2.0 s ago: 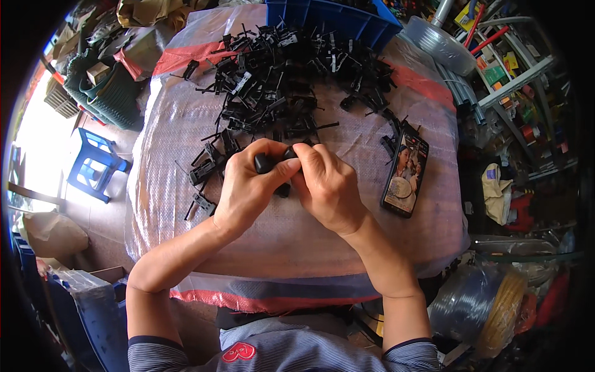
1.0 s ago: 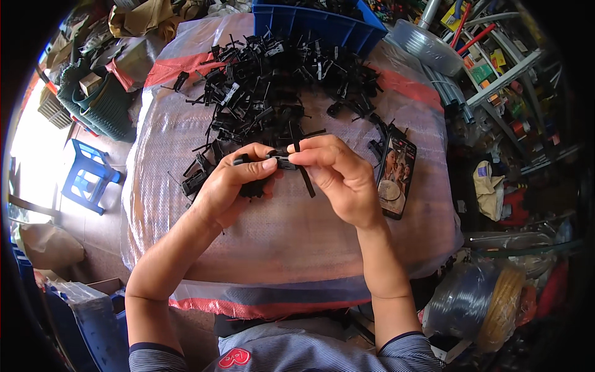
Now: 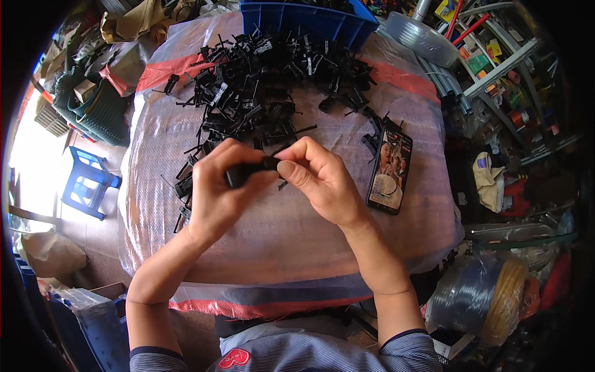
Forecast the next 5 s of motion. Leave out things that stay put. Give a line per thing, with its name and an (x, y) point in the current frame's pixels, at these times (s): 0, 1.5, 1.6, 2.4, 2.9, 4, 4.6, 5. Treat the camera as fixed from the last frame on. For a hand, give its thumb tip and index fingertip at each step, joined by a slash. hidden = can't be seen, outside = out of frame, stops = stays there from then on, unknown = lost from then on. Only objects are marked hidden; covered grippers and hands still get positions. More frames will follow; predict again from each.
bunch of black plastic parts: (236, 175) (227, 107) (227, 80) hidden hidden hidden hidden hidden
black plastic clip part: hidden hidden hidden (288, 140) (273, 168) (273, 176) (230, 177) (222, 170)
black plastic clip part: hidden hidden hidden hidden hidden hidden (277, 172) (264, 162)
left hand: (267, 174)/(260, 159) (257, 104)/(247, 102) (259, 82)/(250, 81) (276, 156)/(281, 151) (274, 178)/(269, 169) (271, 182)/(267, 178) (254, 190)/(261, 150) (254, 170)/(248, 157)
right hand: (283, 171)/(275, 160) (274, 155)/(272, 125) (277, 154)/(275, 125) (311, 138)/(308, 134) (285, 164)/(280, 161) (275, 188)/(271, 164) (289, 181)/(284, 162) (306, 159)/(290, 143)

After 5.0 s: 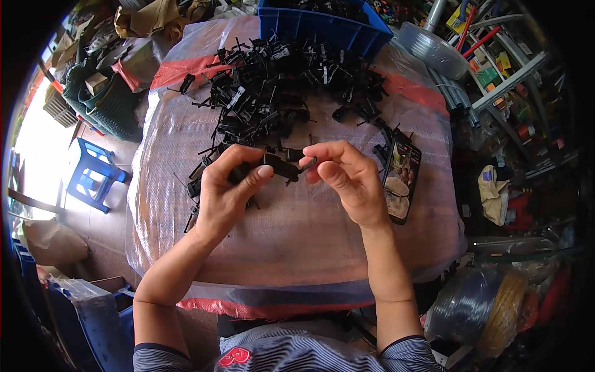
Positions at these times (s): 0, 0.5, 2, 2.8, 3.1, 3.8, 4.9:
black plastic clip part: (239, 173) (248, 194) hidden hidden hidden hidden hidden
black plastic clip part: (282, 167) (281, 181) hidden hidden hidden hidden hidden
black plastic clip part: hidden hidden (289, 173) (282, 185) (275, 172) (272, 165) hidden
left hand: (271, 175)/(266, 161) (281, 192)/(276, 174) (282, 180)/(279, 174) (283, 194)/(282, 176) (259, 158)/(261, 162) (264, 160)/(263, 160) (281, 180)/(272, 169)
right hand: (324, 167)/(308, 151) (294, 184)/(292, 171) (304, 180)/(295, 163) (297, 181)/(291, 177) (281, 201)/(283, 166) (272, 172)/(272, 144) (317, 163)/(322, 148)

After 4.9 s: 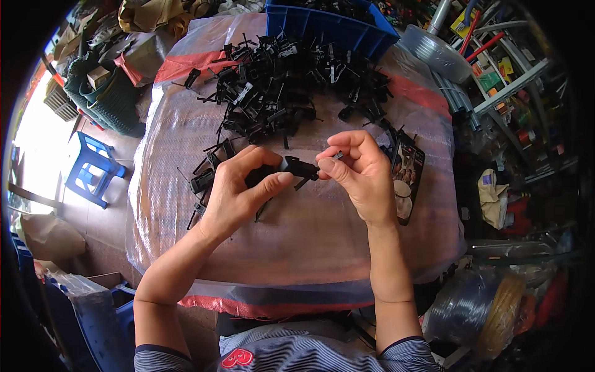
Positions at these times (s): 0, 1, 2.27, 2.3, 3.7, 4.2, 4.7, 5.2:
black plastic clip part: (301, 168) (299, 190) (295, 182) (294, 181) hidden hidden hidden hidden
black plastic clip part: hidden hidden hidden hidden (314, 146) (312, 166) (311, 160) (307, 174)
left hand: (287, 178)/(277, 167) (287, 189)/(286, 176) (287, 187)/(281, 175) (287, 187)/(281, 175) (253, 220)/(238, 165) (301, 173)/(301, 136) (295, 166)/(295, 150) (298, 186)/(303, 168)
right hand: (324, 161)/(328, 146) (306, 175)/(305, 178) (290, 187)/(298, 176) (290, 187)/(299, 178) (342, 131)/(326, 130) (341, 144)/(323, 140) (344, 161)/(341, 141) (320, 170)/(310, 167)

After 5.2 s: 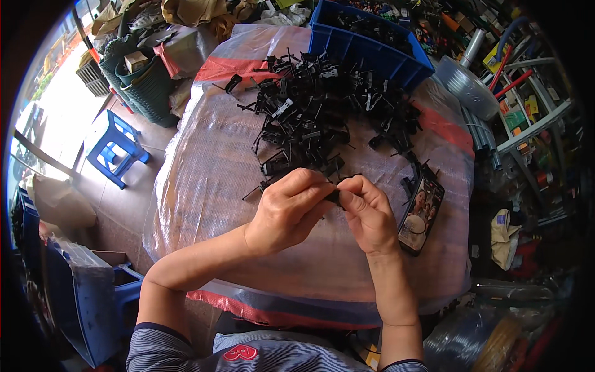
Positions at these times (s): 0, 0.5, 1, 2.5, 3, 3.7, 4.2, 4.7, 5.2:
black plastic clip part: (334, 196) (333, 193) (283, 156) (304, 198) (295, 193) (283, 186) (290, 209) (287, 206) (283, 202)
black plastic clip part: hidden hidden (303, 206) (330, 196) (328, 193) hidden hidden hidden hidden
black plastic clip part: hidden hidden (358, 179) (358, 179) (358, 179) (342, 177) (353, 181) (334, 188) (339, 189)
left hand: (324, 206)/(332, 191) (328, 185)/(326, 193) (279, 137)/(274, 136) (328, 207)/(325, 189) (323, 188)/(320, 190) (291, 162)/(297, 156) (320, 186)/(328, 174) (324, 196)/(319, 186) (313, 172)/(309, 173)
right hand: (346, 194)/(337, 190) (327, 201)/(333, 175) (307, 214)/(309, 181) (342, 193)/(337, 191) (325, 199)/(331, 174) (340, 187)/(349, 180) (360, 180)/(364, 167) (340, 191)/(335, 180) (323, 204)/(331, 172)

